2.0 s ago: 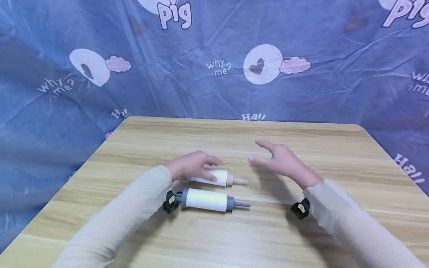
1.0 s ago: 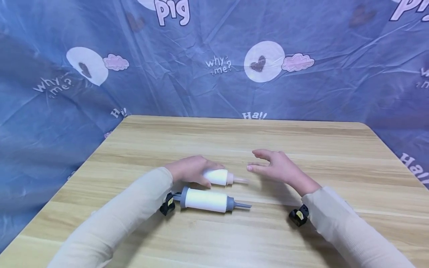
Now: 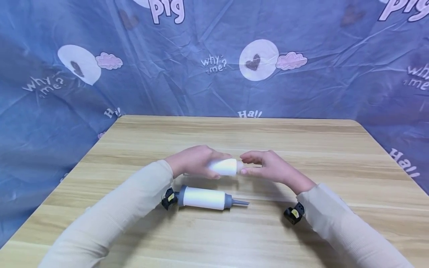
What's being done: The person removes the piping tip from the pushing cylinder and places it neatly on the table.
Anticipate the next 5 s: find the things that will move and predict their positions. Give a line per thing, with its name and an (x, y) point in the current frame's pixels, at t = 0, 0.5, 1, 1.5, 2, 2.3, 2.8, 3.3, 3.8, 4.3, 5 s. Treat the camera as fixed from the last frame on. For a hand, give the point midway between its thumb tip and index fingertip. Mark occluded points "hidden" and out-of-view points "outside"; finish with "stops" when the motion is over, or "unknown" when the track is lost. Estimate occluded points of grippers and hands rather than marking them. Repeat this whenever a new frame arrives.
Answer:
white piping cylinder with pink plunger cap: (217, 167) (222, 168) (224, 170) (225, 170) (225, 171) (225, 171) (225, 172) (226, 170) (226, 170) (225, 169) (227, 165)
pink screw ring: (239, 167) (245, 169) (249, 172) (250, 171) (250, 173) (249, 173) (250, 174) (251, 172) (250, 172) (250, 171) (252, 164)
pink piping tip: (246, 167) (252, 169) (257, 171) (260, 171) (259, 174) (259, 174) (259, 176) (259, 173) (259, 173) (258, 171) (265, 165)
left hand: (230, 169) (235, 171) (238, 173) (239, 172) (238, 174) (238, 174) (238, 175) (239, 174) (239, 175) (239, 174) (241, 168)
right hand: (246, 165) (247, 171) (252, 175) (255, 176) (254, 178) (254, 179) (258, 180) (258, 178) (255, 178) (254, 177) (255, 166)

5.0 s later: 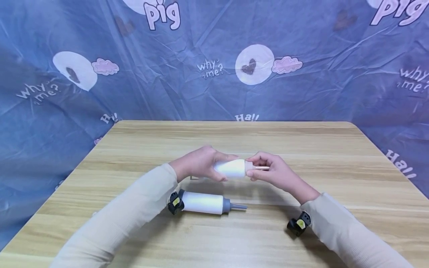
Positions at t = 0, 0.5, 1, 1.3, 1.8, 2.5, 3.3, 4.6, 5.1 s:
right hand: (251, 170) (252, 175) (253, 178) (253, 180) (252, 175) stops

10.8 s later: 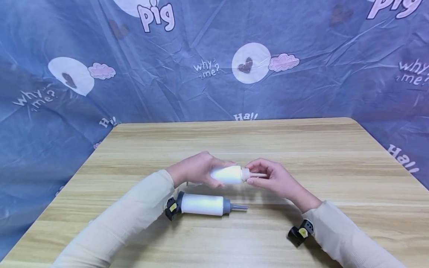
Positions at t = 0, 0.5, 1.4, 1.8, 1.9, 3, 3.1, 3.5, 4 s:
white piping cylinder with pink plunger cap: (219, 175) (218, 174) (208, 171) (205, 175) (205, 175) (203, 176) (203, 175) (206, 173) (182, 175)
left hand: (233, 178) (233, 178) (221, 175) (217, 179) (217, 179) (216, 180) (216, 181) (217, 179) (224, 173)

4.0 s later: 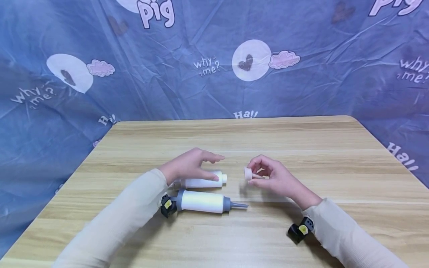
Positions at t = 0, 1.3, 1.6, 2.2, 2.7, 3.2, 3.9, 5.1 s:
pink piping tip: (258, 176) (251, 178) (252, 178) (251, 175) (250, 173) (248, 174) (237, 176) (235, 176)
left hand: (226, 170) (246, 177) (247, 177) (242, 174) (242, 174) (245, 176) stops
right hand: (253, 176) (250, 178) (250, 178) (261, 177) (264, 176) (260, 177) (257, 178) (252, 178)

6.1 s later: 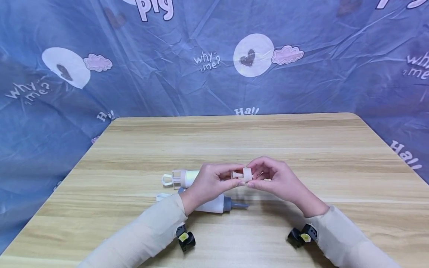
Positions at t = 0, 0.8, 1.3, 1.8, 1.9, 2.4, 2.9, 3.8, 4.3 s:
pink screw ring: (247, 175) (269, 164) (281, 165) (282, 170) (282, 172) (281, 174) stops
pink piping tip: (239, 175) (245, 164) (254, 164) (261, 170) (262, 170) (263, 173) (263, 176) (264, 179) (264, 179)
left hand: (250, 176) (252, 166) (262, 165) (269, 172) (270, 173) (273, 177) (272, 179) (270, 181) (267, 180)
right hand: (253, 177) (275, 166) (287, 165) (288, 172) (288, 173) (287, 176) stops

